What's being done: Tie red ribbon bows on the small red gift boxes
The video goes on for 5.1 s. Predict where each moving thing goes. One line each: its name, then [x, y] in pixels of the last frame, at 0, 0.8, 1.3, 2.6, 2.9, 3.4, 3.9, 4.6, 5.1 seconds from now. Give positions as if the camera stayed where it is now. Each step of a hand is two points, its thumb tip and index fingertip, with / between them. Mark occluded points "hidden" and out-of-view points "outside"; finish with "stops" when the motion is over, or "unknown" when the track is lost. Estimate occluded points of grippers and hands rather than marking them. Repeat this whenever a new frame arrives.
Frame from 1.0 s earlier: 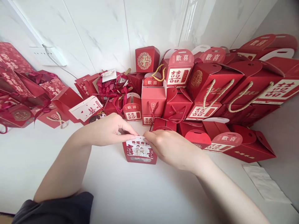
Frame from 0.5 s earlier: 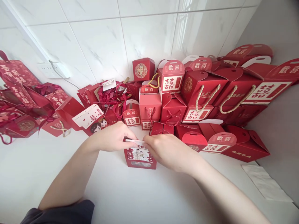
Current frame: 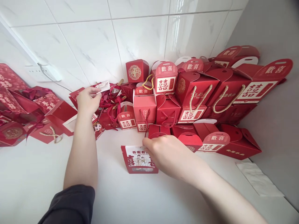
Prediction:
red gift box with wedding couple picture: [140, 159] [140, 158] [145, 158] [143, 159] [144, 159] [146, 175] [147, 173] [145, 172] [156, 165]
red strap handle with flower-shaped end: hidden [108, 87] [154, 148] [159, 162] [162, 162] [165, 160] [178, 164] [173, 163] [164, 150]
right hand: [156, 150]/[154, 155] [152, 148]/[152, 152] [160, 146]/[158, 152] [166, 165]/[156, 166] [169, 169]/[165, 165] [185, 172]/[179, 175] [186, 169]/[177, 174] [176, 172]/[170, 172] [167, 151]/[172, 158]

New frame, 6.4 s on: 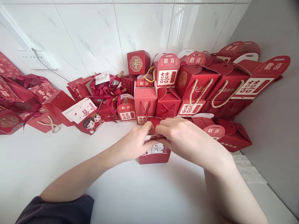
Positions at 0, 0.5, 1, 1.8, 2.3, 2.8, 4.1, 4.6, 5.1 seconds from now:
red strap handle with flower-shaped end: [158, 136] [158, 135] hidden hidden hidden hidden [160, 138] [158, 139] [159, 144]
right hand: [165, 135]/[165, 141] [162, 135]/[163, 141] [162, 137]/[168, 146] [164, 139]/[162, 145] [164, 140]/[161, 147] [161, 139]/[162, 148] [161, 140]/[159, 143] [158, 138]/[156, 142] [163, 144]/[159, 147]

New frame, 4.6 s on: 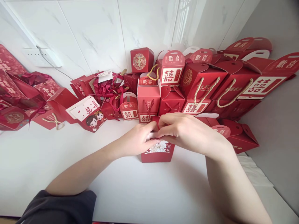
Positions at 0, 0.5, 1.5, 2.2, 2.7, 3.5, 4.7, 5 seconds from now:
red gift box with wedding couple picture: [157, 150] [157, 151] [159, 150] [162, 148] [162, 150] [163, 153] [164, 158] [162, 157]
red strap handle with flower-shaped end: [162, 138] [164, 143] [166, 130] [171, 129] [170, 136] [168, 135] [170, 128] [183, 134]
left hand: [160, 140]/[159, 136] [161, 144]/[160, 137] [159, 135]/[156, 140] [160, 135]/[157, 141] [161, 138]/[158, 143] [161, 140]/[160, 145] [163, 144]/[163, 147] [163, 141]/[163, 143]
right hand: [161, 137]/[160, 141] [167, 143]/[163, 146] [167, 128]/[165, 131] [168, 128]/[169, 135] [169, 136]/[167, 137] [173, 134]/[169, 137] [176, 129]/[179, 135] [196, 135]/[198, 141]

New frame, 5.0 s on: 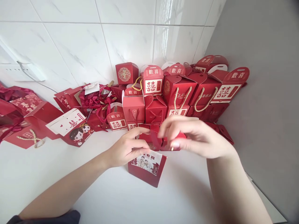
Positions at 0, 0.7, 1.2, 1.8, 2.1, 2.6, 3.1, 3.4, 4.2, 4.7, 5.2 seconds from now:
red gift box with wedding couple picture: [147, 167] [144, 160] stops
red strap handle with flower-shaped end: [159, 141] [147, 154] stops
left hand: [147, 150]/[149, 152] [82, 109]/[93, 92] [93, 114]/[101, 93] [102, 116]/[92, 126] [102, 117]/[91, 127] [98, 112]/[90, 126] [101, 114]/[90, 126] [102, 116]/[91, 126] [102, 122]/[91, 128] [98, 118]/[89, 125] [93, 131]/[82, 140]
right hand: [170, 142]/[172, 147] [157, 149]/[155, 156] [154, 150]/[155, 157] [152, 150]/[154, 156] [153, 149]/[154, 156] [157, 149]/[154, 156] [158, 150]/[154, 157] [158, 149]/[154, 156] [155, 150]/[154, 157] stops

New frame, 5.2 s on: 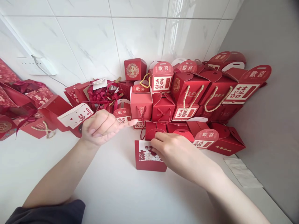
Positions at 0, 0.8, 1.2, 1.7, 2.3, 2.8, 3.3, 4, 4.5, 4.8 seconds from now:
red strap handle with flower-shaped end: [153, 152] [153, 151] [154, 150] [185, 121] [231, 100] [215, 118] [212, 124] [173, 132] [170, 147] [165, 148]
left hand: [103, 125]/[91, 133] [136, 137]/[130, 148] [138, 138]/[147, 139] [151, 142]/[147, 143] [151, 141]/[145, 143] [151, 142]/[145, 143] [151, 142]/[145, 143] [152, 140]/[151, 143] [149, 146]/[153, 145] [149, 145]/[151, 145]
right hand: [160, 147]/[161, 154] [159, 147]/[161, 153] [162, 145]/[160, 150] [195, 116]/[189, 123] [251, 90]/[245, 86] [234, 106]/[229, 110] [229, 111]/[221, 116] [172, 132]/[176, 136] [160, 135]/[162, 139] [154, 141]/[158, 143]

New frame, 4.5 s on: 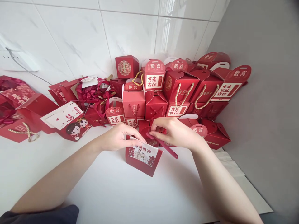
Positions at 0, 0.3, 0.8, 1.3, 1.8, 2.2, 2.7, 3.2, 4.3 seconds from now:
red gift box with wedding couple picture: [143, 157] [143, 157] [144, 157] [143, 155] [141, 153] [137, 160] [138, 164] [137, 164] [130, 167]
red strap handle with flower-shaped end: [163, 144] [157, 146] [153, 142] [156, 134] [149, 136] [157, 141] [143, 135] [141, 136] [140, 136]
left hand: [142, 144]/[146, 144] [142, 144]/[145, 144] [142, 145]/[143, 145] [140, 143]/[136, 148] [142, 139]/[143, 140] [142, 138]/[144, 138] [143, 141]/[146, 138] [142, 141]/[143, 138] [139, 140]/[144, 133]
right hand: [153, 133]/[155, 137] [147, 139]/[150, 141] [150, 142]/[146, 143] [161, 131]/[158, 131] [150, 133]/[146, 136] [149, 132]/[145, 135] [144, 135]/[142, 137] [145, 135]/[142, 139] [143, 134]/[137, 132]

